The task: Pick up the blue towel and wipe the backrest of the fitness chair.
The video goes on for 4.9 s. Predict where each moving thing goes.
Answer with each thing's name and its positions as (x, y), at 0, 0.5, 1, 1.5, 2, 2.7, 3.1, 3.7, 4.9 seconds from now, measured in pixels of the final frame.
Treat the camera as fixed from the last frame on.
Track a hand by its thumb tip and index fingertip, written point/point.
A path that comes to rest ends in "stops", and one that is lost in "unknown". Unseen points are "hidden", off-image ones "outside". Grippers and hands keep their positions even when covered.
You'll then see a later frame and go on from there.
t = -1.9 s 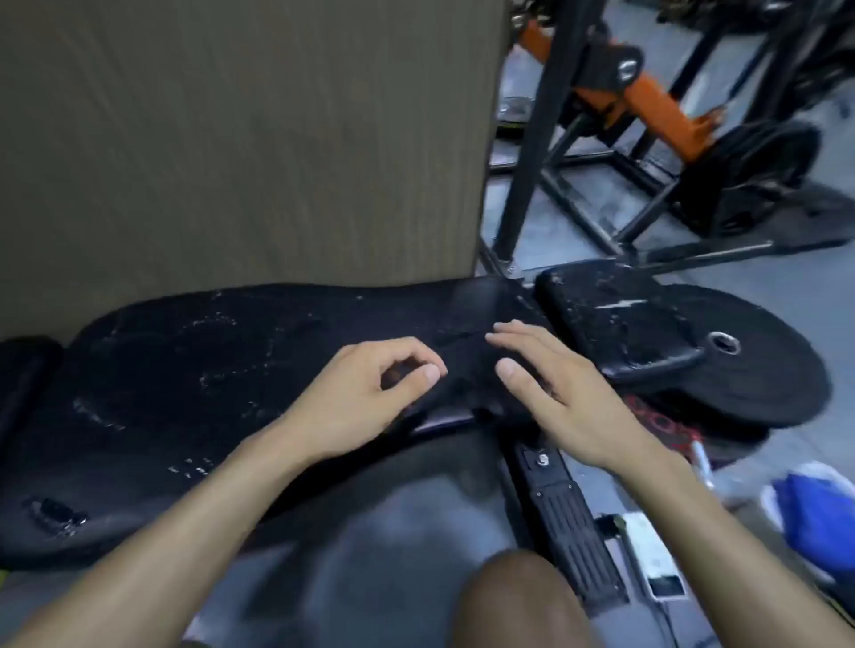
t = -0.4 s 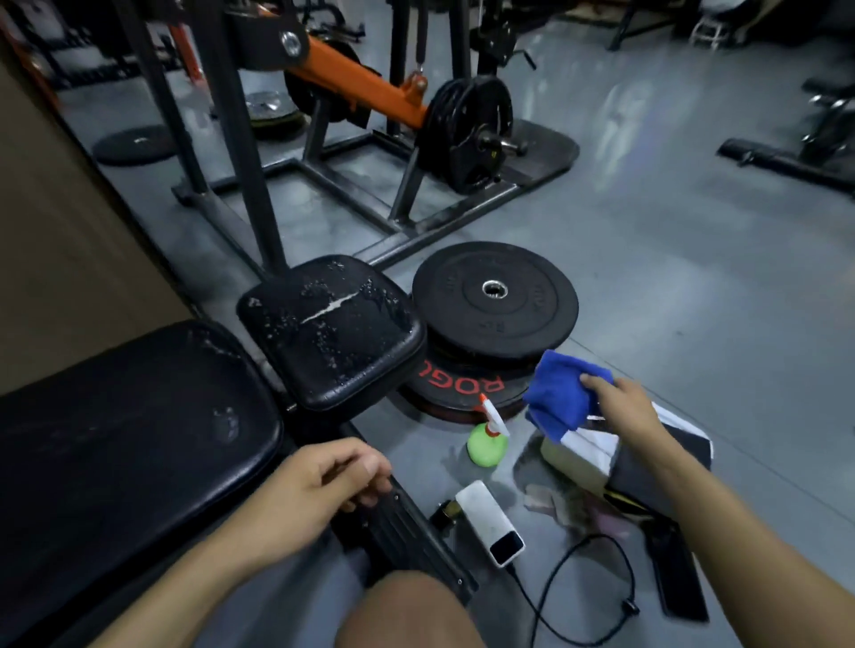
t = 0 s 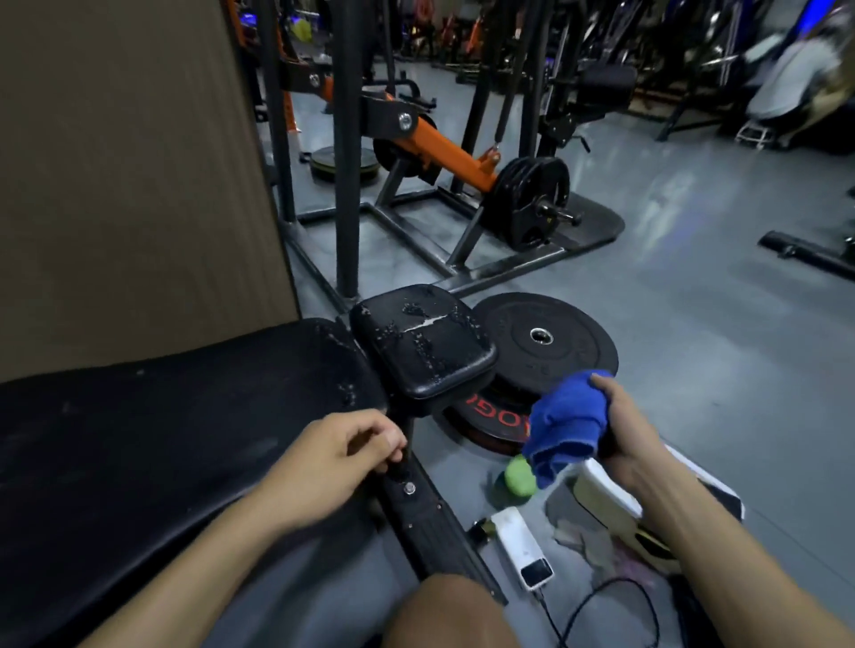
blue towel: (566, 425) (481, 342) (468, 327) (464, 326) (412, 350) (440, 322) (417, 325) (446, 318) (349, 307)
left hand: (396, 436)/(403, 452) (354, 396)/(356, 411) (337, 368)/(339, 381) (329, 363)/(332, 376) (335, 362)/(336, 372) (311, 369)/(320, 379) (309, 358)/(320, 369) (294, 355)/(305, 362) (261, 356)/(271, 360)
right hand: (588, 377)/(572, 388) (460, 336)/(480, 347) (456, 312)/(484, 302) (427, 337)/(455, 310) (374, 375)/(393, 333) (424, 315)/(446, 292) (403, 333)/(404, 305) (423, 313)/(439, 284) (334, 301)/(346, 315)

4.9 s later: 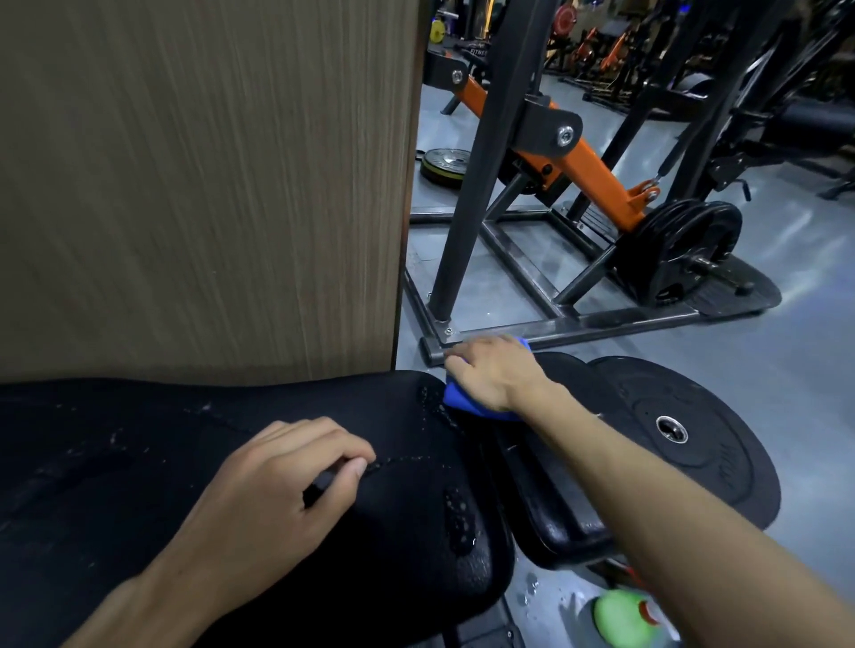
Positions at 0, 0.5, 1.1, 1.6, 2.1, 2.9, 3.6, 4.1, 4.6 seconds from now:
blue towel: (481, 387) (624, 445) (618, 437) (586, 396) (544, 437) (607, 514) (563, 489) (546, 511) (469, 501)
left hand: (363, 467)/(374, 472) (379, 485)/(391, 487) (395, 542)/(407, 545) (370, 522)/(385, 501) (367, 518)/(381, 491) outside outside outside (123, 617)/(155, 618)
right hand: (453, 361)/(459, 377) (623, 453)/(598, 394) (613, 432)/(608, 381) (576, 384)/(586, 354) (553, 456)/(523, 397) (590, 544)/(562, 440) (509, 524)/(535, 427) (526, 532)/(518, 448) (463, 532)/(439, 451)

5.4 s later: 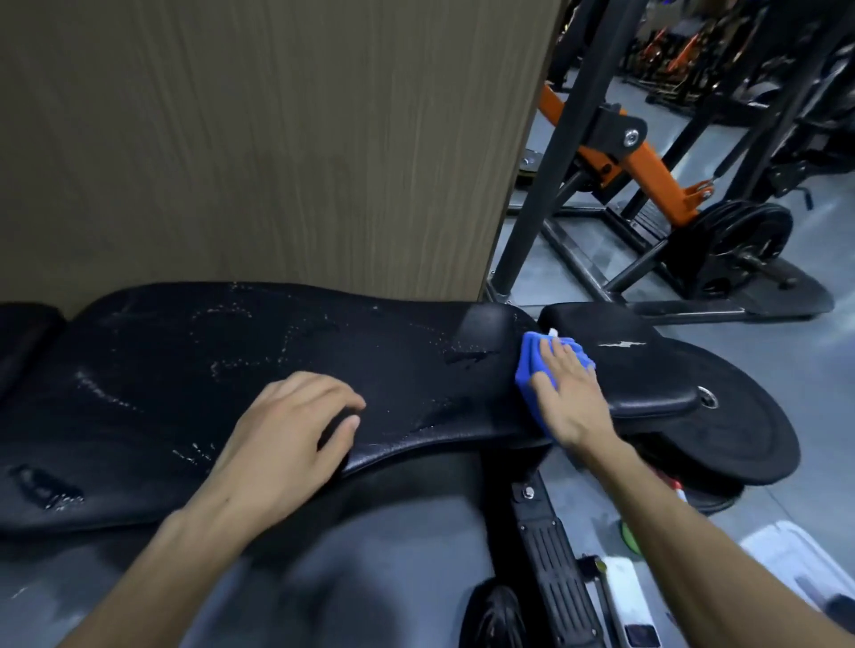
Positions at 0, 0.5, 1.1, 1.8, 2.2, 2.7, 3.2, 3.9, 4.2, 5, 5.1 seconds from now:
blue towel: (549, 378) (550, 379) (536, 386) (457, 342) (424, 323) (391, 325) (485, 374) (529, 355) (522, 367) (535, 393) (440, 425)
left hand: (349, 422)/(359, 416) (347, 387)/(362, 383) (360, 383)/(378, 378) (381, 364)/(389, 368) (379, 363)/(388, 368) (359, 348)/(368, 348) (368, 356)/(378, 364) (359, 368)/(369, 374) (354, 375)/(365, 380) (318, 423)/(330, 423) (316, 441)/(328, 441)
right hand: (543, 371)/(549, 344) (526, 386)/(544, 354) (490, 402)/(514, 354) (448, 347)/(439, 318) (409, 343)/(400, 306) (380, 350)/(368, 313) (500, 401)/(478, 354) (545, 342)/(540, 312) (504, 366)/(494, 339) (489, 395)/(500, 357) (395, 455)/(398, 391)

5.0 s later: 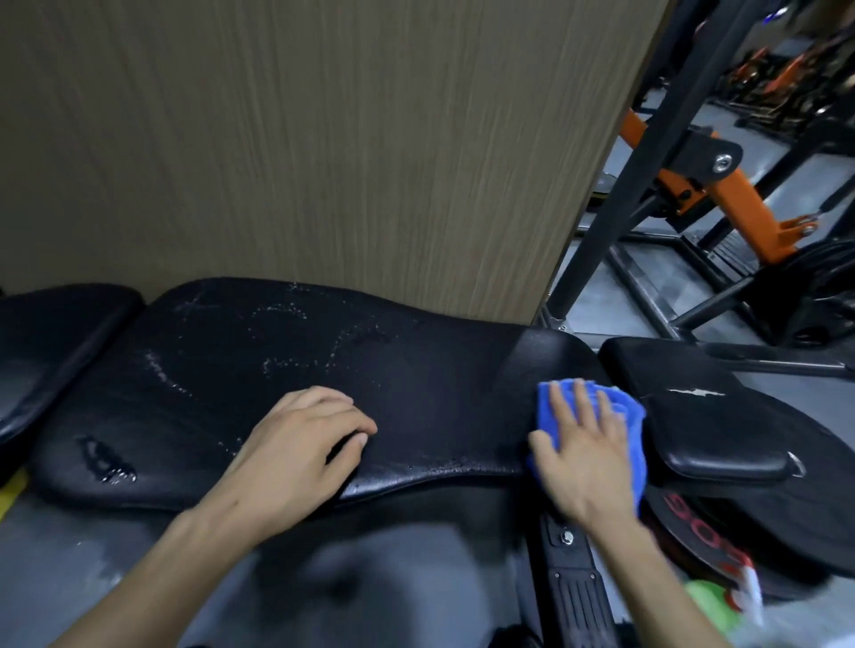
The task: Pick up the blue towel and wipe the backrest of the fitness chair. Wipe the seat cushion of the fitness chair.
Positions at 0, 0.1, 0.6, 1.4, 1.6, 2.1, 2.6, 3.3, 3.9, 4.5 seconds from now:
blue towel: (590, 436) (482, 456) (566, 448) (432, 419) (249, 466) (292, 451) (348, 451) (367, 448) (354, 397) (264, 376)
left hand: (358, 437)/(370, 438) (354, 456)/(366, 456) (185, 622)/(214, 575) (102, 512)/(132, 485) (87, 484)/(123, 460) (49, 455)/(106, 437) (104, 426)/(149, 420) (166, 421)/(199, 420) (193, 420)/(219, 412) (177, 398)/(203, 382)
right hand: (539, 431)/(554, 389) (431, 481)/(442, 412) (527, 452)/(534, 400) (394, 410)/(423, 372) (189, 492)/(218, 411) (194, 462)/(247, 410) (345, 409)/(382, 382) (414, 402)/(442, 391) (275, 387)/(356, 355) (224, 396)/(273, 342)

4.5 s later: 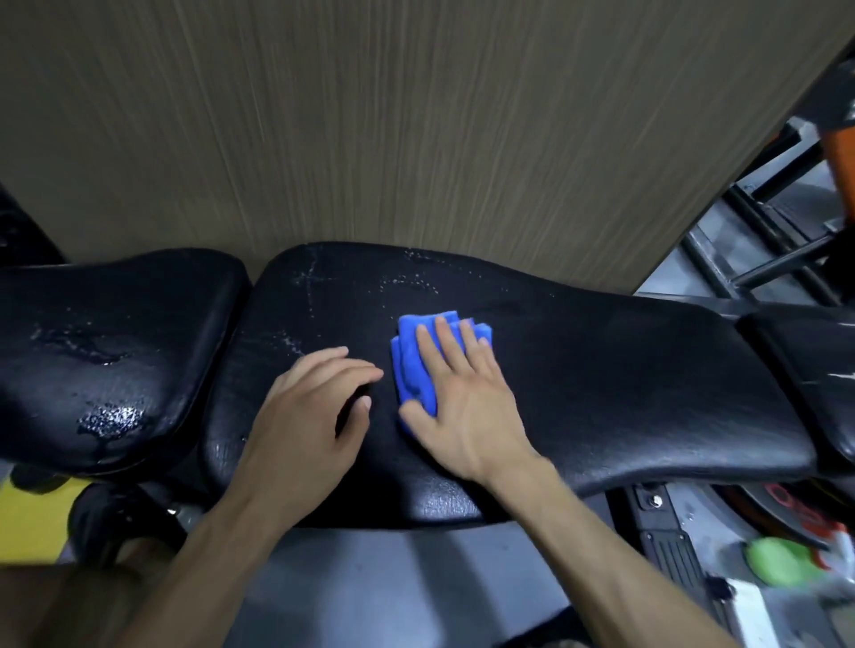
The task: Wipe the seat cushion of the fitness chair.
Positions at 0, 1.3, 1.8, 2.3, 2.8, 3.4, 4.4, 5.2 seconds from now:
blue towel: (438, 370) (494, 292) (368, 288) (292, 272) (295, 251) (224, 340) (316, 476) (214, 472)
left hand: (361, 400)/(378, 379) (310, 367)/(336, 346) (245, 362)/(272, 342) (173, 375)/(206, 348) (115, 381)/(152, 349) (97, 408)/(147, 379) (111, 479)/(154, 451) (64, 431)/(124, 408)
right hand: (412, 397)/(431, 327) (504, 289)/(511, 262) (370, 298)/(372, 263) (293, 284)/(293, 251) (282, 243)/(296, 234) (230, 369)/(223, 313) (290, 548)/(334, 448) (215, 496)/(223, 414)

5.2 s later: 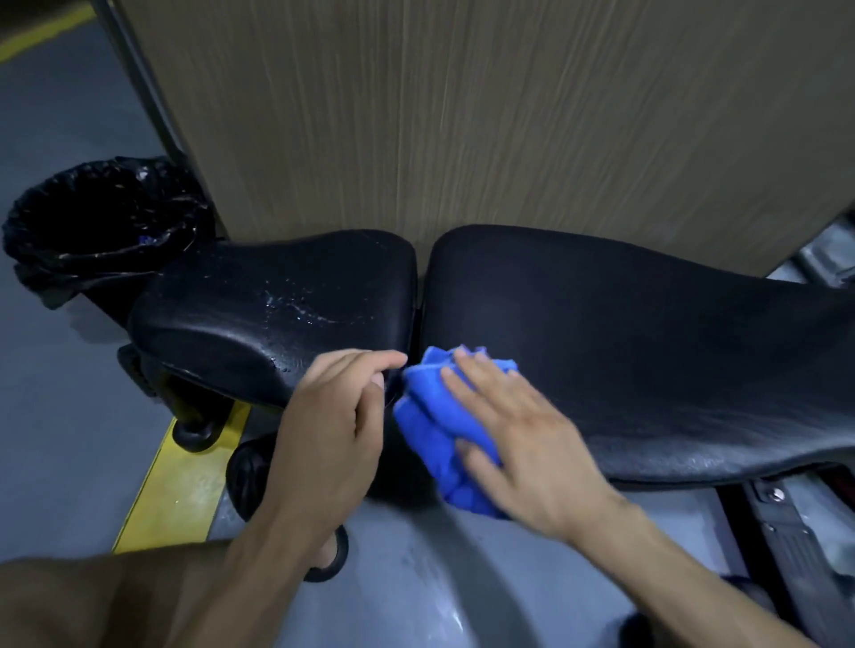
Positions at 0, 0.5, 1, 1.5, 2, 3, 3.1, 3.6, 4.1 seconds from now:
blue towel: (454, 425) (475, 400) (455, 395) (514, 401) (360, 396) (227, 368) (182, 339) (161, 343) (154, 284)
left hand: (366, 378)/(402, 362) (389, 356)/(428, 354) (339, 360)/(380, 354) (208, 414)/(251, 404) (157, 409)/(193, 375) (103, 388)/(136, 349) (83, 380)/(116, 348) (75, 344)/(98, 322) (36, 315)/(62, 301)
right hand: (469, 444)/(456, 375) (430, 433)/(473, 367) (425, 433)/(459, 376) (507, 402)/(506, 365) (329, 425)/(366, 365) (191, 410)/(191, 333) (155, 382)/(139, 303) (155, 396)/(112, 334) (127, 280)/(148, 257)

